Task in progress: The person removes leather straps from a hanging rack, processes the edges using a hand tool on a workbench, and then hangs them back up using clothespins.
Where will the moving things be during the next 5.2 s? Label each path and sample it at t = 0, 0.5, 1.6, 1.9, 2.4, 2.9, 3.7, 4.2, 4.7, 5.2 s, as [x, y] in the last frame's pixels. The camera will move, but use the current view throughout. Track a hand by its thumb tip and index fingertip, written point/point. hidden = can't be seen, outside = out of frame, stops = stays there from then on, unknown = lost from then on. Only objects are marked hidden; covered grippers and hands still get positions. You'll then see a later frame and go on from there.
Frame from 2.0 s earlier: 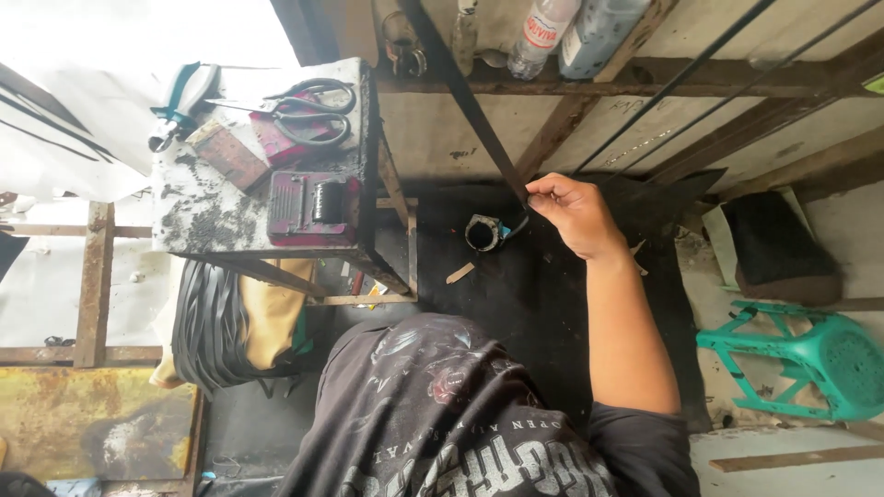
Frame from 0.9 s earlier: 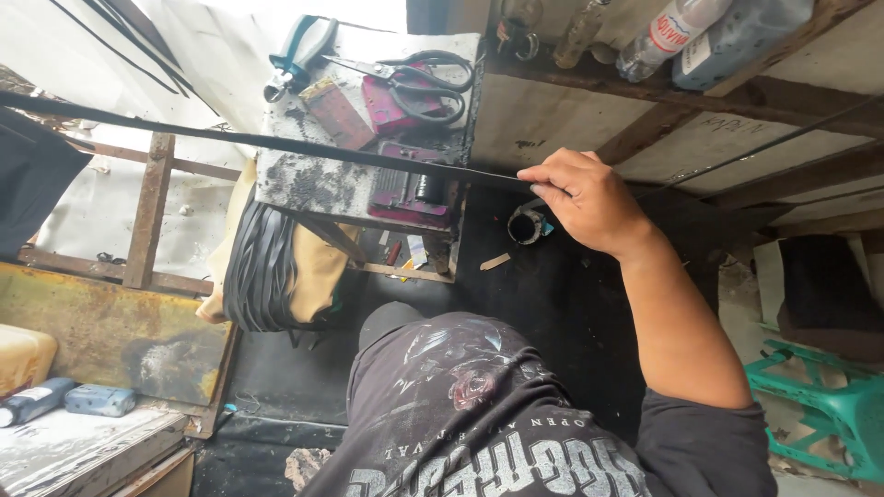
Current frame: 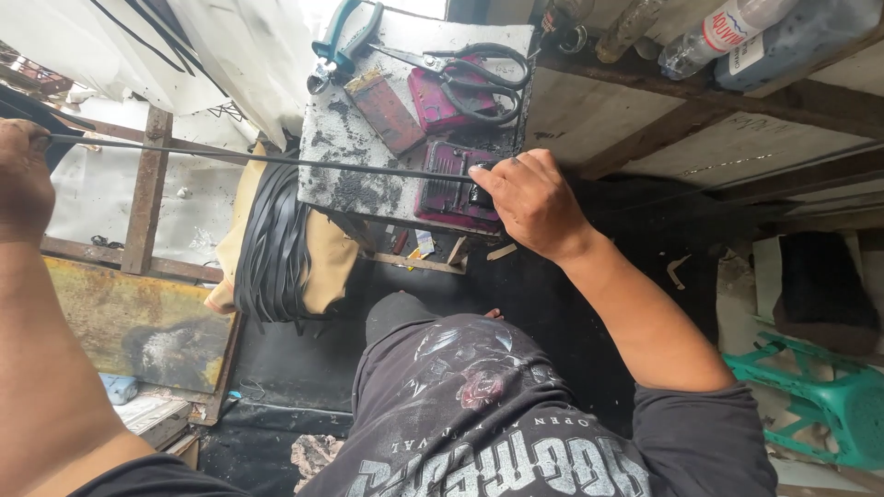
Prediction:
long black leather strap: [304, 163] [349, 168] [459, 176] [480, 181] [518, 188] [547, 194] [546, 190] [558, 191] [599, 208] [680, 241]
left hand: [40, 128]/[44, 130] [118, 122]/[115, 134] [221, 136]/[238, 145] [241, 140]/[262, 148] [272, 149]/[300, 157] [314, 159]/[334, 165] [295, 160]/[313, 178] [323, 163]/[340, 178] [376, 173]/[391, 181] [454, 177]/[469, 200]
right hand: [500, 177]/[475, 174] [545, 191]/[521, 186] [659, 214]/[638, 216] [683, 219]/[661, 219] [721, 226]/[693, 225] [735, 229]/[714, 226] [720, 219]/[707, 212] [728, 226]/[716, 220] [774, 250]/[760, 241] [839, 292]/[828, 277]

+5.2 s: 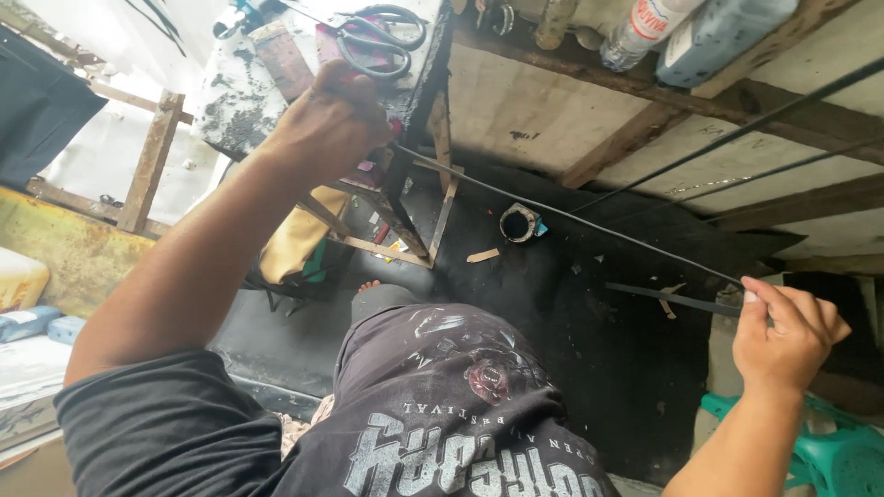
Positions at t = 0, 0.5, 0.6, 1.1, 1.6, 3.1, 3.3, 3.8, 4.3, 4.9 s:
long black leather strap: [580, 221] [728, 251] [746, 283] outside outside [811, 390] [779, 387] [789, 419] outside outside
left hand: [350, 130]/[364, 155] [509, 186]/[511, 187] [538, 192]/[542, 193] [602, 198]/[604, 201] [605, 194]/[605, 200] [804, 251]/[807, 252] [865, 313]/[873, 308] outside outside outside
right hand: [761, 300]/[749, 282] [846, 412]/[835, 399] [870, 446]/[866, 434] outside outside [788, 473]/[802, 465] [731, 451]/[738, 440] [695, 439]/[702, 432] outside outside

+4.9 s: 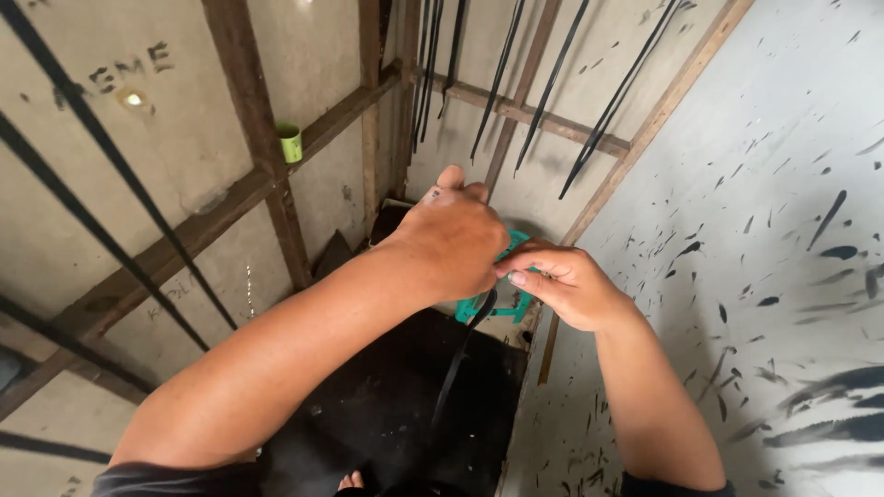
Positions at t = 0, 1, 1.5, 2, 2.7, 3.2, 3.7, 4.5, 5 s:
long black leather strap: [467, 335] [489, 124] [506, 70] outside outside outside outside outside outside
left hand: [490, 267]/[475, 262] [522, 46]/[525, 49] [524, 11]/[528, 8] outside outside outside outside outside outside
right hand: [509, 278]/[496, 272] [523, 72]/[527, 69] outside outside outside outside outside outside outside

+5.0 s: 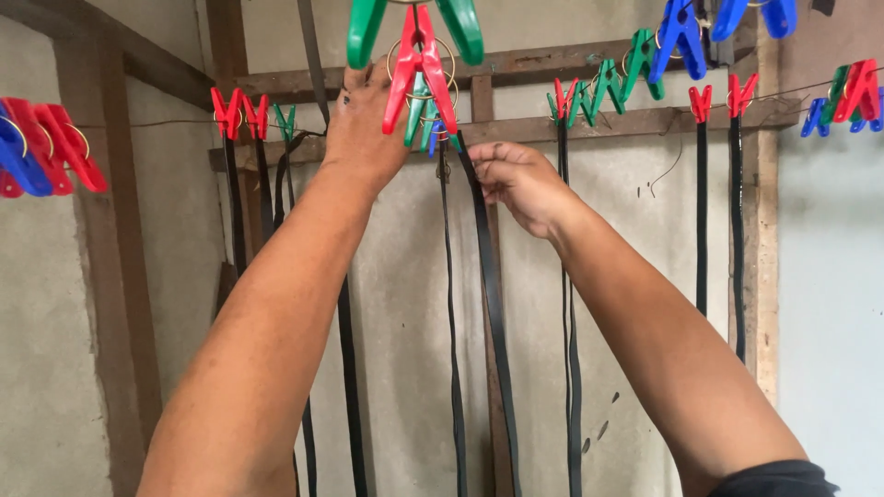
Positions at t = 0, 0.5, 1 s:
left hand: [399, 117]/[414, 74] [402, 115]/[420, 89] [410, 117]/[417, 95]

